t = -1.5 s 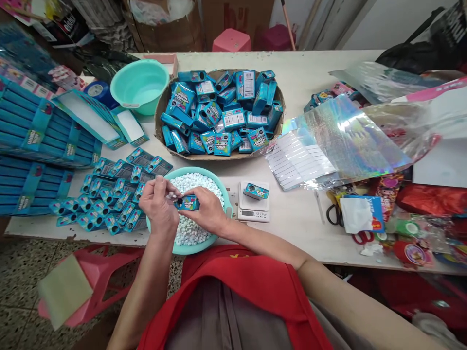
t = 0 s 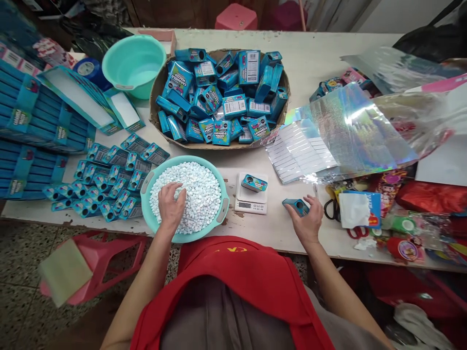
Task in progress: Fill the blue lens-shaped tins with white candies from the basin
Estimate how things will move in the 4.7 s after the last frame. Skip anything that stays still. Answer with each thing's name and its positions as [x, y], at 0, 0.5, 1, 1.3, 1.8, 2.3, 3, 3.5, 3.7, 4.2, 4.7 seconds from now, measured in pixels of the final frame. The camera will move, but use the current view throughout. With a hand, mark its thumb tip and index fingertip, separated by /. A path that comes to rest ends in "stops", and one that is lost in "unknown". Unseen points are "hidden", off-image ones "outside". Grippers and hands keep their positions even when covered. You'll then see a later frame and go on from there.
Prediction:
blue candy tin: [254, 183] [254, 183] [283, 184] [285, 179] [275, 180] [255, 196] [200, 186] [194, 186] [191, 186] [191, 187] [188, 189]
left hand: [184, 190]/[184, 185] [183, 192]/[184, 189] [182, 190]/[183, 188] [182, 188]/[183, 186] [184, 188]/[186, 187] [251, 209]/[251, 190] [209, 194]/[197, 188] [202, 193]/[189, 187] [200, 192]/[188, 187] [200, 195]/[187, 189] [196, 196]/[182, 190]
right hand: [287, 204]/[302, 198] [254, 192]/[265, 179] [281, 192]/[292, 183] [285, 186]/[297, 177] [276, 185]/[286, 178] [258, 203]/[263, 191] [264, 223]/[262, 213] [260, 223]/[257, 218] [259, 221]/[256, 215] [258, 222]/[258, 206] [259, 222]/[258, 210]

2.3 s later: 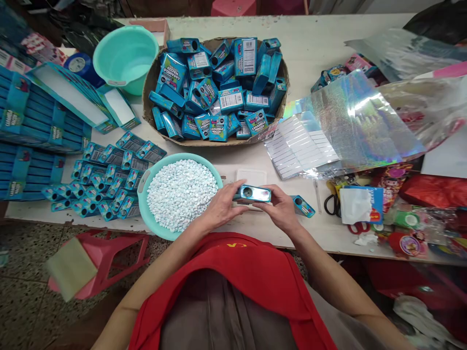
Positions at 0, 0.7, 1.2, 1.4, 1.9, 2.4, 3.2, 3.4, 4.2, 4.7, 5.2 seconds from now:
blue candy tin: [252, 193] [196, 185] [189, 184] [187, 184] [187, 186] [183, 188] [257, 183] [257, 183] [257, 183] [256, 182] [224, 189]
handful of white candies: hidden hidden hidden hidden hidden hidden hidden hidden hidden [168, 188] [199, 182]
left hand: [248, 207]/[247, 187] [205, 193]/[192, 187] [198, 192]/[185, 186] [196, 191]/[183, 186] [196, 193]/[182, 188] [191, 195]/[177, 189] [178, 190]/[177, 186] [178, 193]/[176, 188] [194, 185]/[193, 189] [155, 165]/[165, 180] [190, 156]/[202, 175]
right hand: [255, 201]/[260, 189] [262, 219]/[261, 210] [258, 219]/[255, 215] [257, 218]/[254, 212] [257, 219]/[256, 203] [258, 218]/[257, 206] [255, 189]/[262, 176] [266, 196]/[275, 183] [267, 207]/[269, 202] [252, 186]/[260, 176] [219, 194]/[224, 185]

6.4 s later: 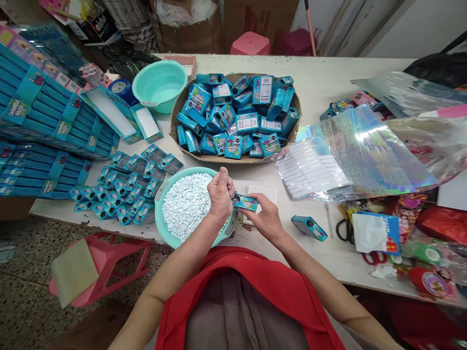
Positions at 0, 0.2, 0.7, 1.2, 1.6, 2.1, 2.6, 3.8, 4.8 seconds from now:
blue candy tin: [245, 203] [259, 200] [271, 200] [271, 200] [271, 201] [241, 197] [236, 195] [266, 201] [258, 194]
left hand: [224, 166]/[228, 184] [204, 171]/[207, 187] [198, 190]/[199, 191] [194, 192]/[195, 193] [197, 192]/[199, 193] [206, 179]/[224, 179] [213, 183]/[213, 183] [197, 190]/[197, 188] [229, 173]/[244, 176]
right hand: [241, 207]/[245, 198] [258, 205]/[263, 197] [274, 204]/[284, 191] [289, 208]/[293, 199] [275, 209]/[283, 195] [242, 203]/[241, 194] [236, 200]/[237, 192] [276, 223]/[282, 213] [259, 200]/[263, 193]

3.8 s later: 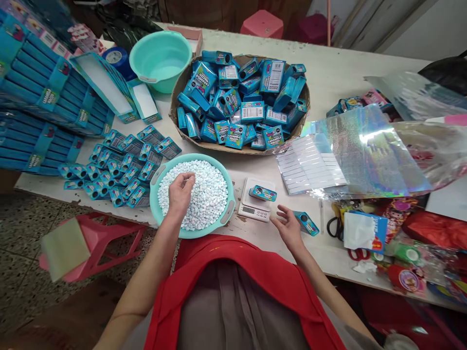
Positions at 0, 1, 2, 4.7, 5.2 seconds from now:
blue candy tin: [263, 193] [256, 186] [262, 194] hidden hidden
left hand: [194, 177]/[195, 175] [229, 162]/[244, 167] [198, 176]/[199, 174] unknown
right hand: [271, 216]/[278, 207] [257, 191]/[261, 186] [264, 203]/[274, 188] unknown

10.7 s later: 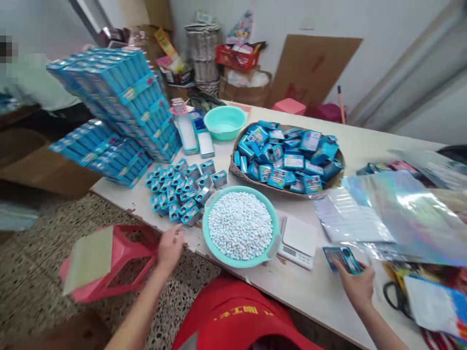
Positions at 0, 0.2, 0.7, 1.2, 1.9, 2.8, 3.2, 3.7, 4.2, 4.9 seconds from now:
blue candy tin: [342, 260] [342, 253] [347, 256] [279, 220] [260, 211] [265, 208] [262, 206] [265, 207] [267, 204] [315, 230]
handful of white candies: hidden hidden hidden [241, 206] [251, 198] [253, 198] [256, 192] [259, 198] hidden hidden
left hand: [178, 230]/[180, 225] [241, 209]/[237, 197] [249, 205]/[247, 206] [240, 192]/[241, 198] [253, 182]/[247, 184] [254, 179]/[251, 184] [258, 179]/[251, 181] [258, 177]/[257, 188] [251, 173]/[253, 187] unknown
right hand: [331, 255]/[354, 262] [337, 260]/[359, 265] [343, 253]/[356, 257] [274, 224]/[278, 216] [254, 213]/[259, 206] [256, 210]/[260, 203] [256, 208]/[260, 201] [259, 207]/[262, 200] [266, 209]/[270, 200] [312, 226]/[318, 225]

